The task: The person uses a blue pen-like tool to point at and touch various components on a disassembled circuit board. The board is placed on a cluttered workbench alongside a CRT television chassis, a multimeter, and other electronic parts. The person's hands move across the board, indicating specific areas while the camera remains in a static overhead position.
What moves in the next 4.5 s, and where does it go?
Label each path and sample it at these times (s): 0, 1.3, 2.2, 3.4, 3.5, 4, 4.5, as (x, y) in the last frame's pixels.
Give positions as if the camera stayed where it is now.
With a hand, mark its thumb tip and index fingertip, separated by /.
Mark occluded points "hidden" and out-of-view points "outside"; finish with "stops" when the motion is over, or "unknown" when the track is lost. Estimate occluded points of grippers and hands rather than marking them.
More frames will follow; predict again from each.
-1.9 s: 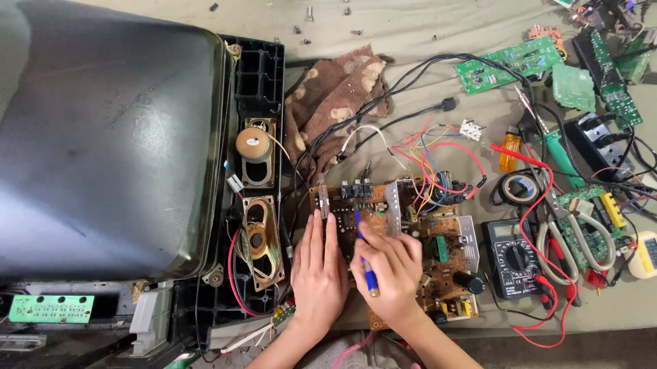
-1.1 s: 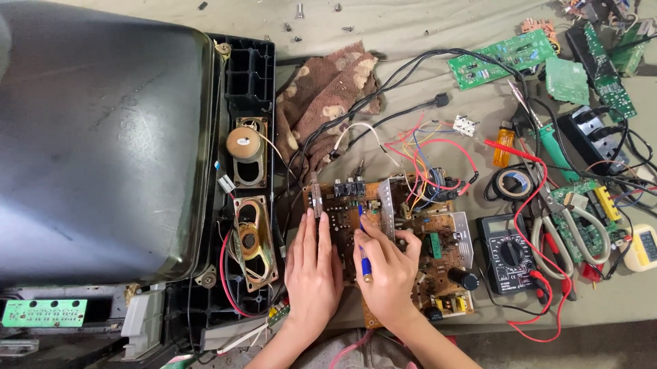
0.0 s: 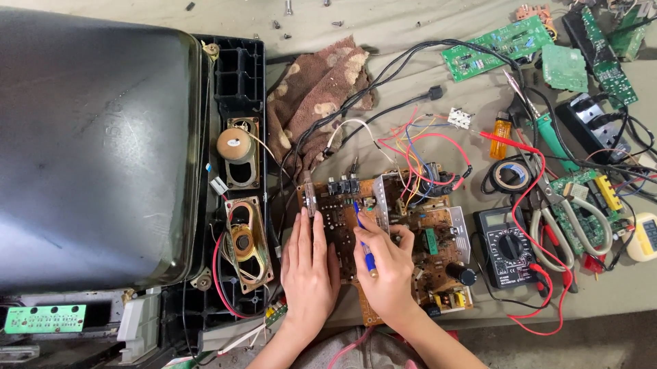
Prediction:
left hand: (330, 245)/(317, 215) (331, 246)/(318, 216) (342, 248)/(323, 211) stops

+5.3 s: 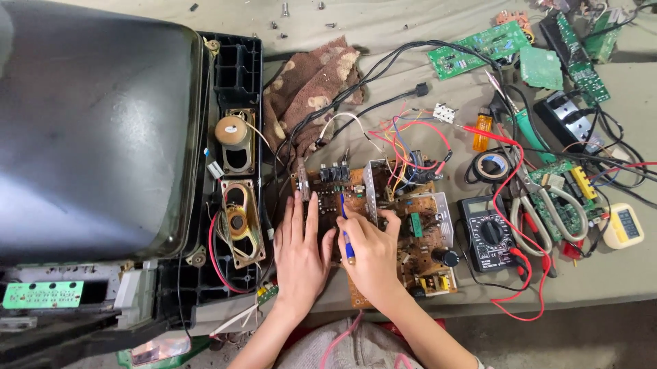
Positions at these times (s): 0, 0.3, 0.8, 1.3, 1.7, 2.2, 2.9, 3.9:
blue pen: (347, 228) (346, 238) (345, 244) (342, 244) (342, 245) (345, 248) (347, 247) (344, 258)
left hand: (333, 230)/(313, 196) (333, 234)/(318, 205) (334, 239)/(319, 210) (331, 244)/(318, 216) (325, 246)/(318, 219) (331, 248)/(338, 230) (335, 225)/(341, 204) (325, 228)/(332, 202)
right hand: (345, 228)/(341, 227) (339, 233)/(338, 235) (338, 239)/(339, 243) (333, 242)/(330, 237) (333, 244)/(329, 239) (340, 252)/(338, 235) stops

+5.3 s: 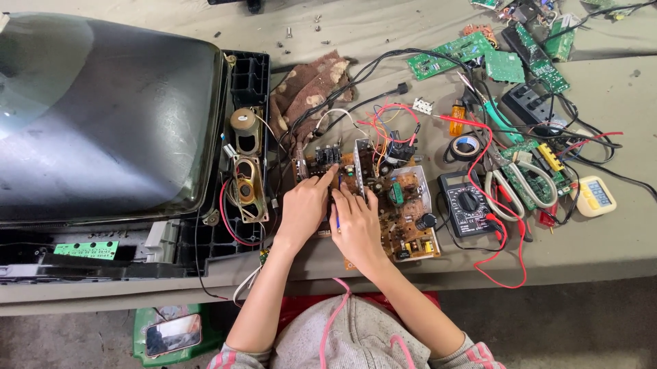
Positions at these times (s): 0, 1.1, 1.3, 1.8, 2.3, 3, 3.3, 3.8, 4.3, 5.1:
blue pen: (337, 210) (336, 212) (341, 201) (346, 194) (346, 190) (342, 194) stops
left hand: (323, 186)/(337, 169) (304, 191)/(290, 158) (297, 200)/(287, 165) (293, 208)/(287, 168) (295, 213)/(289, 172) (295, 213)/(289, 174) (296, 213)/(290, 174) (299, 203)/(291, 173) stops
right hand: (334, 205)/(333, 193) (331, 210)/(323, 201) (335, 198)/(331, 191) (341, 194)/(338, 185) (339, 189)/(336, 183) (340, 195)/(336, 190) stops

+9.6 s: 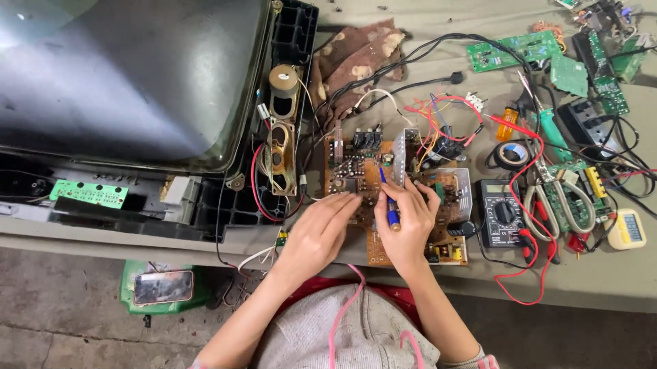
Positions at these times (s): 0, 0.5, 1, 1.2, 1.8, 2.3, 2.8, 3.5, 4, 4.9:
blue pen: (389, 199) (391, 208) (372, 213) (371, 214) (366, 214) stops
left hand: (347, 218)/(362, 201) (266, 237)/(303, 221) (337, 200)/(338, 176) (337, 198)/(331, 175) (335, 200)/(327, 180) stops
right hand: (383, 195)/(381, 190) (386, 203)/(385, 203) (364, 210)/(362, 203) (365, 210)/(361, 203) (361, 210)/(355, 203) (358, 210)/(352, 200) stops

